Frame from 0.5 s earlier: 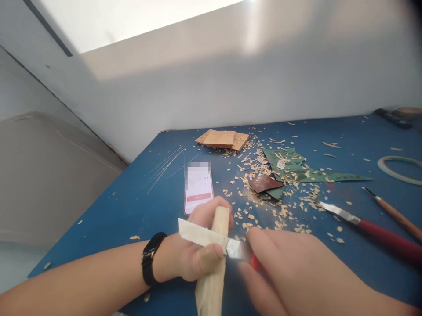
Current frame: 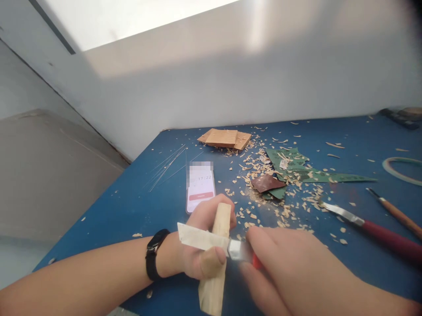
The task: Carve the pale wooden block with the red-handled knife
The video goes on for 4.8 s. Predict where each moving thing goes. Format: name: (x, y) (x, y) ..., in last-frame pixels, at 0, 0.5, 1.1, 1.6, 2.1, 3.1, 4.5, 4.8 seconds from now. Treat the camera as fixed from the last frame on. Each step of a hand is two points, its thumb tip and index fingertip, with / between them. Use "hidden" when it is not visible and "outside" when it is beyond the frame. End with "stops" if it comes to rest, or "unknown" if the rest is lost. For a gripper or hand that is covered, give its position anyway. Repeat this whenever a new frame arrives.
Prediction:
pale wooden block: (216, 262) (215, 266) (219, 266) (219, 267) (217, 266) (214, 271) (217, 264) (216, 265)
red-handled knife with wide blade: hidden (239, 236) (242, 258) (242, 256) (239, 251) (237, 255) (237, 254) (237, 249)
left hand: (234, 269)/(232, 227) (228, 244)/(230, 232) (235, 283)/(233, 225) (239, 277)/(236, 227) (237, 269)/(233, 227) (233, 287)/(240, 225) (235, 263)/(233, 228) (232, 254)/(232, 227)

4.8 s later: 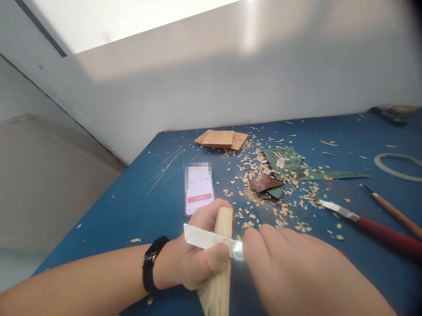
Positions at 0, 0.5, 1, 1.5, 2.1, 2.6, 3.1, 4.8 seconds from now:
pale wooden block: (218, 267) (218, 265) (214, 272) (216, 271) (216, 274) (222, 269) (220, 275) (224, 278)
red-handled knife with wide blade: (238, 250) (243, 236) (237, 258) (238, 253) (239, 262) (243, 251) stops
left hand: (233, 255)/(232, 228) (226, 233)/(230, 231) (233, 278)/(236, 229) (234, 255)/(236, 228) (239, 274)/(238, 229) (242, 254)/(239, 228) (237, 265)/(237, 226) (246, 268)/(239, 234)
right hand: (261, 253)/(257, 268) (268, 253)/(261, 267) (262, 267)/(252, 281) (271, 265)/(257, 276) (264, 266)/(262, 295) (274, 269)/(267, 290) (271, 267)/(260, 274) (274, 274)/(258, 272)

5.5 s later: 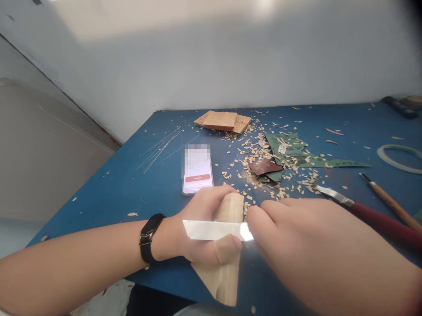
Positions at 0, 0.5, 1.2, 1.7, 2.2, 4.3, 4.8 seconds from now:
pale wooden block: (223, 252) (225, 247) (219, 248) (216, 250) (218, 249) (210, 242) (209, 239)
red-handled knife with wide blade: (245, 232) (246, 227) (242, 223) (239, 233) (241, 231) (235, 225) (237, 210)
left hand: (248, 256)/(240, 211) (249, 243)/(232, 219) (237, 218)/(228, 214) (244, 247)/(235, 211) (246, 244)/(233, 213) (236, 237)/(230, 209) (231, 202)/(221, 211)
right hand: (277, 240)/(265, 251) (277, 244)/(269, 256) (270, 237)/(258, 248) (265, 245)/(258, 256) (273, 250)/(260, 258) (254, 233)/(247, 249) (255, 222)/(248, 233)

